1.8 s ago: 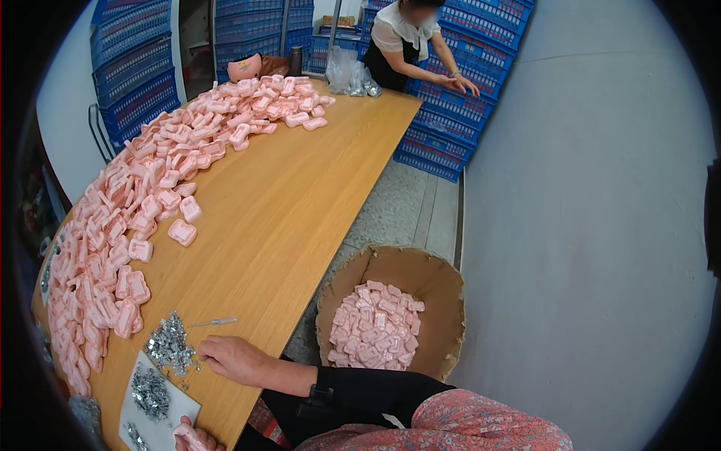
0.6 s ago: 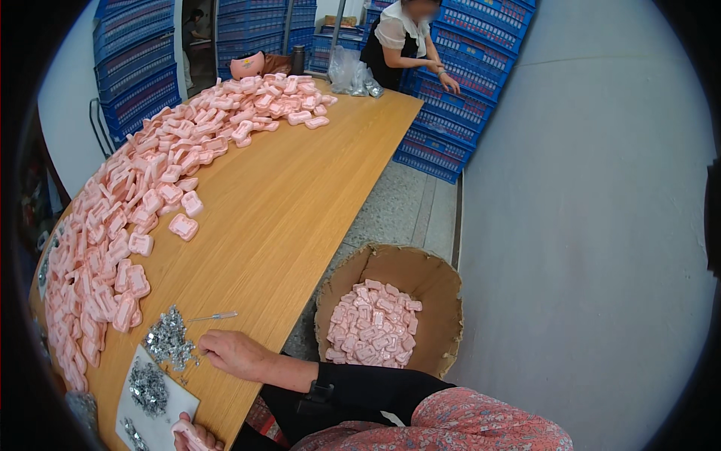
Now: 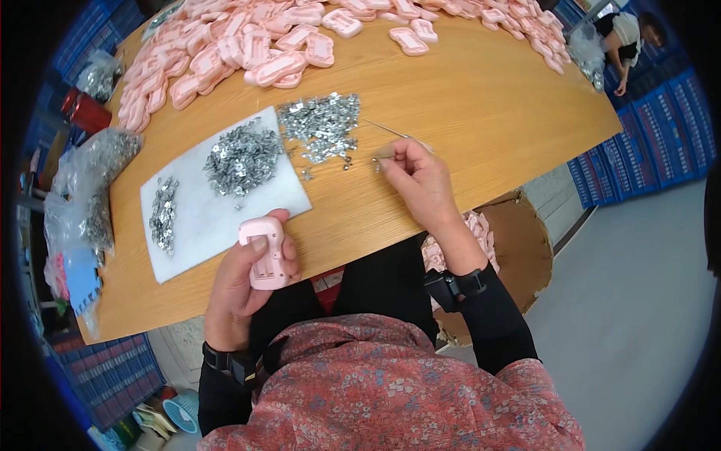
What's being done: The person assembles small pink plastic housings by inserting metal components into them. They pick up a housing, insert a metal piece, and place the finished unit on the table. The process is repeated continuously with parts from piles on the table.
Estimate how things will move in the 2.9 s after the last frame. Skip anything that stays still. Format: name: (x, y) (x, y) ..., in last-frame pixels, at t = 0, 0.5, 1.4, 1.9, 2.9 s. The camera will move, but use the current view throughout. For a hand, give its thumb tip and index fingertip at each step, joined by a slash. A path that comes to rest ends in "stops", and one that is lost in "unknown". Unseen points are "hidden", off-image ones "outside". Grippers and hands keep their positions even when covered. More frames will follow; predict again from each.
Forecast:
pink plastic housing: (264, 253) (286, 210) (293, 220) (296, 223) (309, 237)
small metal battery contact: (376, 165) (324, 225) (312, 198) (319, 202) (311, 215)
left hand: (259, 235)/(283, 213) (311, 222)/(307, 185) (307, 207)/(308, 180) (312, 208)/(314, 183) (280, 193)/(332, 199)
right hand: (383, 162)/(384, 158) (326, 219)/(325, 204) (325, 203)/(321, 198) (329, 205)/(323, 206) (321, 220)/(328, 210)

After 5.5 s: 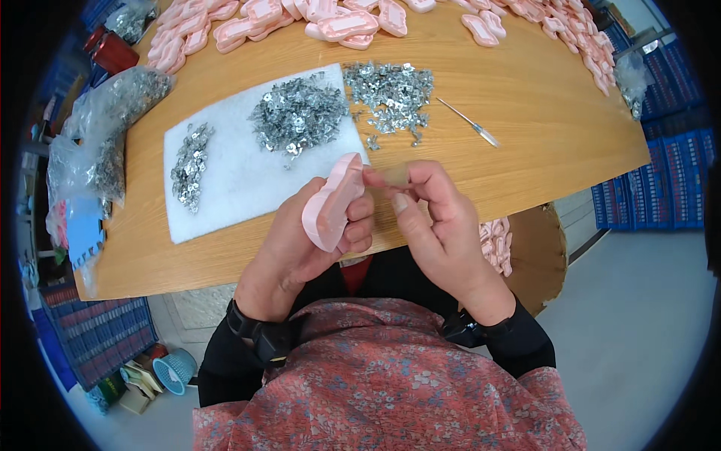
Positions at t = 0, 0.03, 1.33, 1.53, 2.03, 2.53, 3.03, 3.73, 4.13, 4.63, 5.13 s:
pink plastic housing: (333, 202) (334, 202) (357, 261) (306, 254) (249, 202) (267, 194) (283, 197) (296, 213) (301, 212) (309, 215) (313, 221)
small metal spring contact: hidden hidden hidden hidden (286, 175) (303, 190) (309, 192) (302, 184) (305, 182) (303, 190) hidden
left hand: (333, 167)/(374, 175) (332, 167)/(373, 175) (369, 246)/(389, 221) (305, 239)/(336, 209) (266, 197)/(262, 160) (288, 187)/(281, 149) (303, 195)/(298, 156) (263, 175)/(315, 175) (270, 171)/(327, 175) (282, 172)/(328, 180) (286, 170)/(334, 166)
right hand: (396, 198)/(389, 181) (395, 199)/(387, 182) (382, 246)/(376, 223) (343, 186)/(341, 176) (293, 181)/(303, 169) (313, 189)/(316, 171) (316, 185)/(313, 168) (307, 183)/(310, 165) (312, 182)/(314, 162) (314, 190)/(308, 177) (314, 184)/(312, 177)

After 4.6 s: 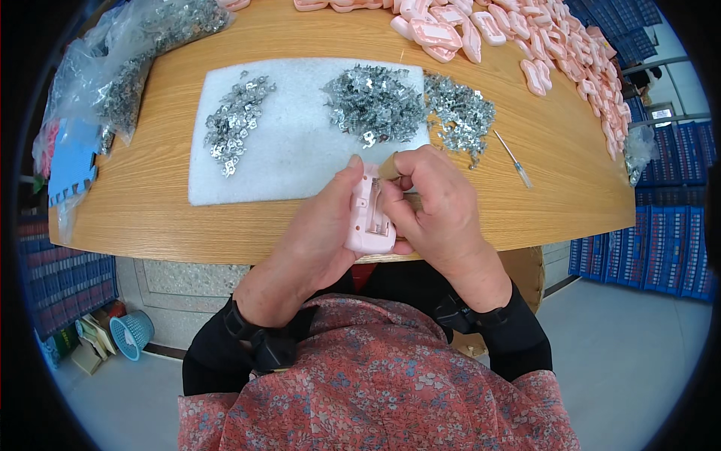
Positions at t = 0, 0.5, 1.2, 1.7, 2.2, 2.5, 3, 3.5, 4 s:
pink plastic housing: (371, 210) (379, 217) (386, 224) (351, 205) (353, 207) (353, 219) (343, 219) (329, 217) (328, 210)
left hand: (353, 158)/(397, 179) (367, 158)/(404, 166) (380, 200)/(388, 174) (357, 168)/(397, 180) (358, 174)/(399, 186) (355, 176)/(397, 196) (341, 180)/(366, 170) (326, 195)/(345, 163) (342, 194)/(356, 162)
right hand: (389, 186)/(392, 173) (397, 182)/(390, 173) (400, 194)/(399, 174) (410, 189)/(409, 168) (405, 193)/(417, 168) (391, 206)/(393, 191) (449, 170)/(454, 160) (420, 151)/(419, 139) (451, 150)/(457, 140)

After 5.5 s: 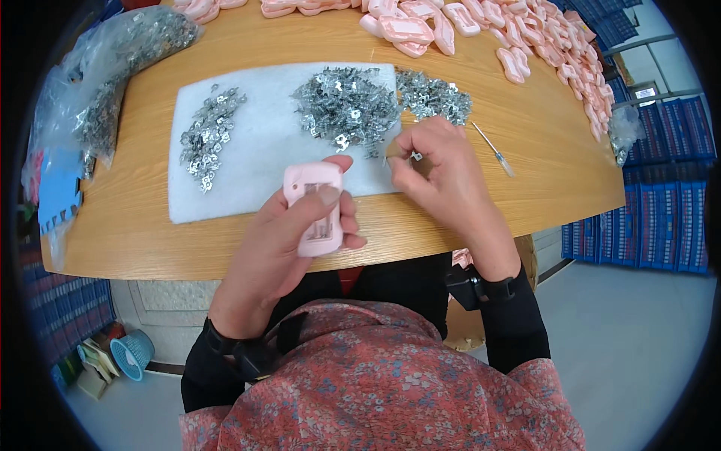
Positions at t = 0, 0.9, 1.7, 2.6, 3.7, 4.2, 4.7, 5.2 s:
pink plastic housing: (314, 209) (317, 189) (285, 202) (333, 173) (248, 221) (237, 239) (235, 236) (248, 223)
small metal spring contact: hidden hidden (372, 152) (379, 178) hidden hidden hidden hidden
small metal contact plate: hidden hidden hidden hidden hidden hidden (238, 146) (244, 188)
left hand: (327, 190)/(347, 166) (337, 172)/(342, 144) (301, 185)/(309, 150) (367, 176)/(359, 133) (202, 178)/(268, 165) (210, 203)/(259, 185) (219, 206)/(258, 183) (204, 184)/(264, 172)
right hand: (397, 165)/(403, 159) (449, 174)/(455, 168) (386, 156)/(383, 143) (387, 185)/(393, 166) (365, 149)/(364, 131) (234, 138)/(226, 125) (247, 149)/(240, 134) (251, 193)/(253, 172)

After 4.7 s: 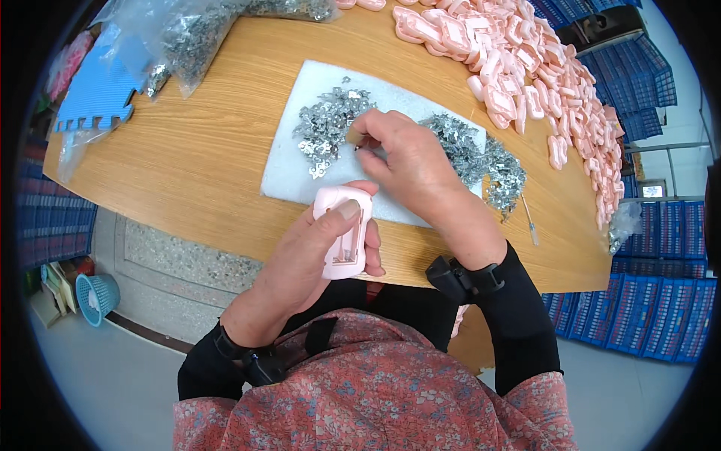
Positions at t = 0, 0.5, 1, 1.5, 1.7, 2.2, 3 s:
pink plastic housing: (342, 231) (360, 223) (378, 222) (393, 241) (400, 243) (380, 237) (397, 256)
small metal contact plate: (357, 147) (386, 194) (383, 196) hidden hidden hidden hidden
left hand: (350, 200)/(374, 190) (329, 170)/(387, 184) (353, 171)/(397, 180) (394, 220)/(401, 195) (407, 233)/(409, 203) (385, 197)/(419, 218) (405, 221)/(445, 236)
right hand: (364, 153)/(364, 138) (394, 201)/(399, 183) (415, 215)/(418, 200) (419, 218)/(415, 197) (423, 219)/(422, 201) (432, 229)/(431, 203) (445, 240)/(434, 214)

